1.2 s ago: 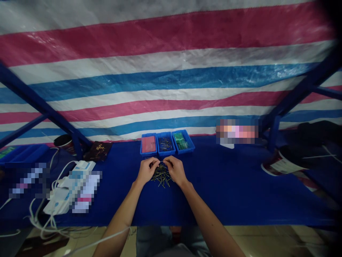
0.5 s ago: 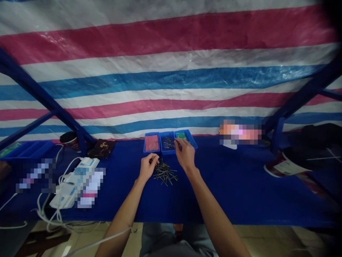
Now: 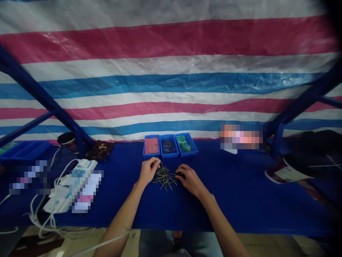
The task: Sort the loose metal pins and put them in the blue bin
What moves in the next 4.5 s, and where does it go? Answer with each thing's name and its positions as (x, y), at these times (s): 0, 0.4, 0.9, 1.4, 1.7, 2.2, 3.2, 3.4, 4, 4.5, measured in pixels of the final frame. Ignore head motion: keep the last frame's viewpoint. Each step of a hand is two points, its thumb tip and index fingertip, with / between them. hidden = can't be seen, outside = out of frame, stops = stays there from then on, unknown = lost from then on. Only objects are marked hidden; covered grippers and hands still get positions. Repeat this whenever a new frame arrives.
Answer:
thin metal pin: (173, 174) (172, 170) (164, 164) stops
right hand: (177, 174)/(175, 174) (176, 169)/(175, 171) (166, 163)/(163, 164) (167, 164)/(163, 164) (167, 164)/(163, 165) stops

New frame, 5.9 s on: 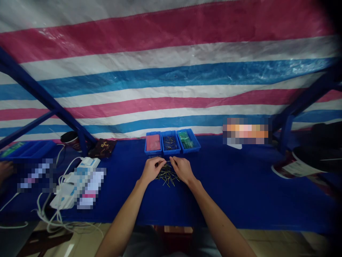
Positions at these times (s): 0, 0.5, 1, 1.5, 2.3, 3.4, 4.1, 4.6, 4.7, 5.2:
thin metal pin: (168, 161) (168, 160) (167, 161) (170, 154) hidden hidden hidden hidden hidden hidden
thin metal pin: hidden hidden hidden hidden (176, 174) (163, 160) (166, 161) stops
left hand: (166, 162)/(166, 163) (165, 161)/(166, 163) (165, 161)/(166, 164) (162, 158)/(163, 160) (161, 157)/(162, 159) (165, 161)/(165, 161) stops
right hand: (170, 158)/(173, 166) (170, 159)/(170, 163) (172, 160)/(169, 161) (175, 153)/(172, 154) (181, 175)/(178, 175) (165, 160)/(163, 161) (168, 160)/(166, 162) stops

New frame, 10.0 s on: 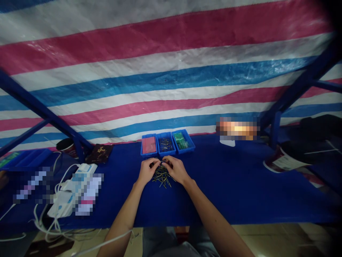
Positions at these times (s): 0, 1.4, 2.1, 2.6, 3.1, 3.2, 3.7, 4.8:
thin metal pin: (161, 161) (169, 143) hidden hidden hidden hidden hidden hidden
thin metal pin: hidden hidden (172, 178) (172, 177) (161, 162) stops
right hand: (164, 162)/(163, 161) (172, 146)/(171, 143) (177, 179)/(176, 181) (178, 177)/(178, 179) (163, 161)/(162, 162) (164, 162)/(163, 163) stops

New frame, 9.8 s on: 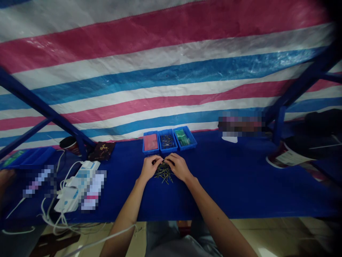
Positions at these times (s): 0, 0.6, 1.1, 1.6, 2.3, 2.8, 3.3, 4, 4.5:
right hand: (166, 160)/(164, 161) (166, 160)/(164, 162) (166, 159)/(166, 163) (166, 160)/(163, 159) (166, 159)/(163, 160) (167, 159)/(165, 161) (167, 158)/(166, 162) (167, 157)/(169, 165) (168, 156)/(171, 165)

